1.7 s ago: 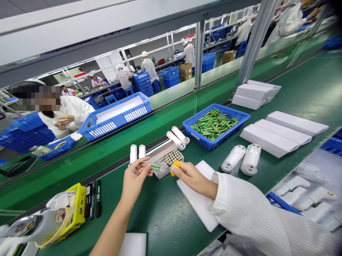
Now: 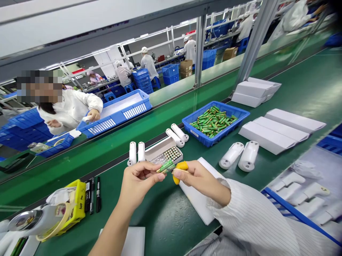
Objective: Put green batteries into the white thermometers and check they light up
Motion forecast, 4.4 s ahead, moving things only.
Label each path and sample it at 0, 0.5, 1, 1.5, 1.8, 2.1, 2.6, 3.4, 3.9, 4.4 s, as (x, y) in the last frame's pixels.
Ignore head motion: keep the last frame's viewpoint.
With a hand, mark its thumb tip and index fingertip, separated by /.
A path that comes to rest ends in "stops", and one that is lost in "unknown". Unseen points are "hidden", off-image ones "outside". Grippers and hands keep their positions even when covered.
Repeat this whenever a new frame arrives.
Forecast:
pair of green batteries: (166, 167) (168, 173) (172, 173) hidden hidden hidden hidden hidden hidden hidden
pair of green batteries: hidden hidden hidden hidden hidden hidden hidden (162, 157) (172, 154) (182, 183)
small cutter with cream handle: (175, 171) (187, 159) (184, 160) (212, 117) (199, 134) (179, 151) (179, 155) (187, 159) (179, 165) (226, 135)
left hand: (164, 175)/(160, 167) (167, 183)/(165, 181) (168, 181)/(175, 177) (159, 166)/(160, 163) (161, 163)/(163, 164) (169, 160)/(172, 157) (165, 165)/(168, 165) (168, 156)/(168, 157) (169, 156)/(169, 149) (177, 176)/(179, 175)
right hand: (172, 171)/(176, 183) (188, 151)/(192, 163) (171, 165)/(174, 168) (202, 125)/(205, 127) (191, 136)/(190, 136) (177, 157)/(174, 157) (180, 159)/(180, 162) (184, 157)/(187, 168) (175, 164)/(180, 175) (214, 136)/(212, 148)

